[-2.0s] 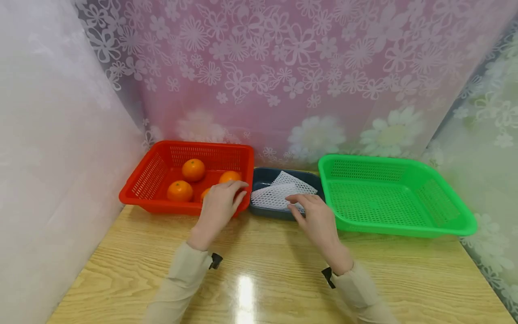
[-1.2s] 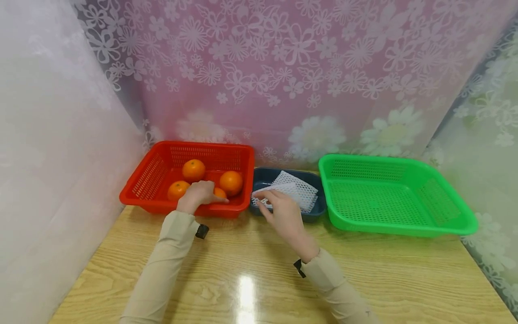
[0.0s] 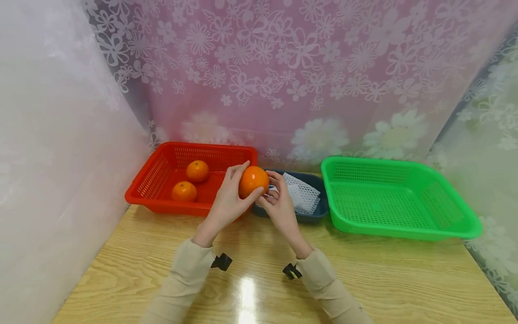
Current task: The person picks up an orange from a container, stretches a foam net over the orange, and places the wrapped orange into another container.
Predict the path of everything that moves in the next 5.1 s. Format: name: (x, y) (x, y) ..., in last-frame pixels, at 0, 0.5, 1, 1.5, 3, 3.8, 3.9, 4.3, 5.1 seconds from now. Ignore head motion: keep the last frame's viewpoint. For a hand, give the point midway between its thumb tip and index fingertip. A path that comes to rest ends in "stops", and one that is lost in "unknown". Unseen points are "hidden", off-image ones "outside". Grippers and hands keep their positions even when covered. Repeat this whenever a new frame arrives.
orange: (254, 182) (270, 194) (282, 224) (282, 240) (280, 244) stops
white foam net: (278, 196) (278, 196) (278, 196) (278, 196) (275, 197) (281, 185) (282, 183) (280, 187) (270, 207)
left hand: (262, 176) (275, 190) (288, 220) (291, 238) (289, 239) (291, 236) (290, 231) (278, 207) (265, 195)
right hand: (266, 184) (282, 193) (291, 224) (290, 239) (288, 189) (302, 183) (304, 181) (301, 191) (289, 209)

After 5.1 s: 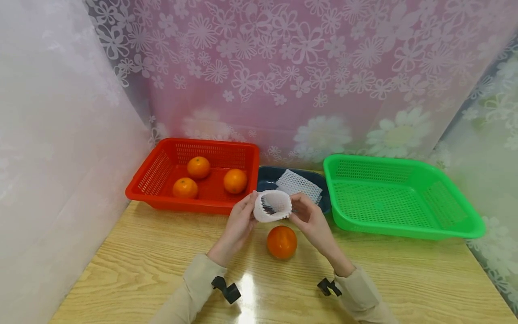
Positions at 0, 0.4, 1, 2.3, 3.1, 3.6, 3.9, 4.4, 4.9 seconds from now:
white foam net: (273, 205) (277, 222) (274, 220) (283, 245) (279, 239) (284, 235) (284, 235) (286, 237) (287, 239)
left hand: (267, 193) (277, 203) (281, 211) (279, 224) (274, 221) (279, 211) (281, 213) (288, 215) (290, 213)
right hand: (291, 208) (286, 205) (287, 208) (303, 231) (297, 229) (301, 224) stops

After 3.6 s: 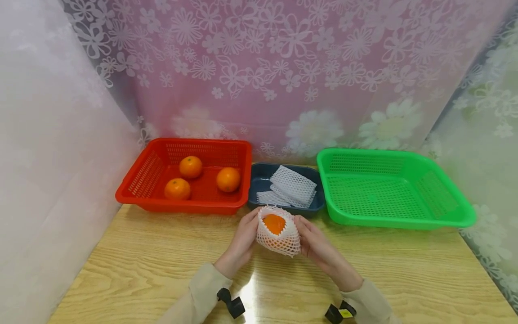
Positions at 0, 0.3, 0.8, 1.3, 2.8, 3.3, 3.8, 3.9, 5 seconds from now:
orange: (278, 231) (277, 231) (279, 235) (281, 236) (279, 227) (275, 226) (280, 240) (280, 241) (286, 217)
white foam net: (278, 233) (279, 233) (280, 235) (282, 237) (278, 228) (276, 226) (282, 238) (281, 239) (286, 221)
left hand: (273, 208) (275, 211) (281, 213) (284, 211) (272, 208) unknown

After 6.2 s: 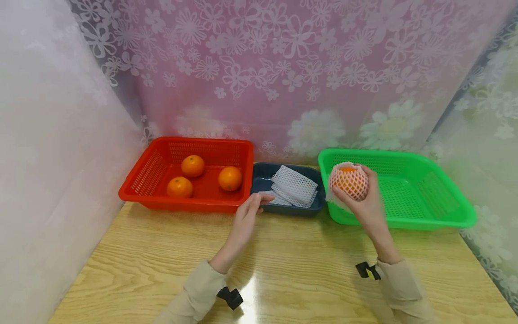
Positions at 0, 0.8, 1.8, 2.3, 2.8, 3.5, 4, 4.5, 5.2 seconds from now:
orange: (350, 182) (347, 198) (352, 204) stops
orange: (180, 188) (180, 188) (180, 188) (180, 185) (222, 170) (278, 187) (283, 205) (281, 228) (277, 237)
white foam net: (348, 184) (347, 198) (356, 205) stops
left hand: (272, 196) (261, 191) (193, 176) (191, 178) (229, 165) (286, 193) (288, 204) (288, 225) (286, 234)
right hand: (348, 178) (343, 194) (324, 186) (289, 201) (274, 194) (289, 184) (293, 202) (290, 226) (288, 232)

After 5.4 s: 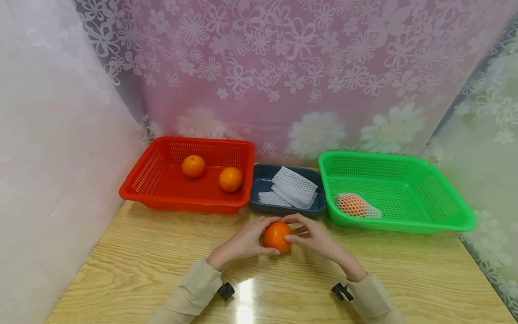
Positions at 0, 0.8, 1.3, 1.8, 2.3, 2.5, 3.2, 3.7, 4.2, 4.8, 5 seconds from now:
white foam net: (295, 184) (289, 181) (289, 169) (289, 172) (275, 189) (269, 193) (265, 218) (271, 216) (270, 228) (269, 240) (268, 238)
left hand: (286, 234) (287, 235) (288, 236) (282, 211) (266, 198) (264, 195) (275, 207) (271, 207) (262, 214) (262, 224) (263, 224)
right hand: (290, 225) (297, 188) (302, 176) (302, 181) (287, 200) (284, 204) (279, 214) (288, 204) (291, 217) (289, 227) (288, 228)

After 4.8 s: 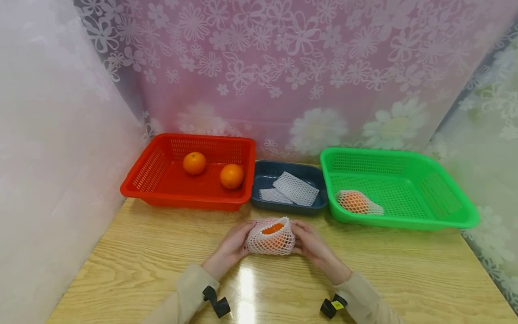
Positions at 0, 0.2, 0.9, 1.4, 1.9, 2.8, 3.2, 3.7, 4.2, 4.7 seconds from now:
orange: (273, 237) (273, 236) (275, 226) (274, 228) (275, 226) (278, 217) (288, 213) (285, 218) (346, 182) (389, 193)
white foam net: (270, 238) (270, 237) (275, 227) (276, 229) (276, 230) (279, 219) (286, 216) (284, 221) (345, 184) (385, 191)
left hand: (263, 221) (265, 222) (271, 207) (276, 210) (279, 212) (277, 206) (279, 197) (279, 200) (269, 192) (263, 189)
right hand: (290, 224) (290, 225) (290, 212) (291, 212) (295, 216) (284, 215) (291, 208) (289, 210) (346, 179) (390, 191)

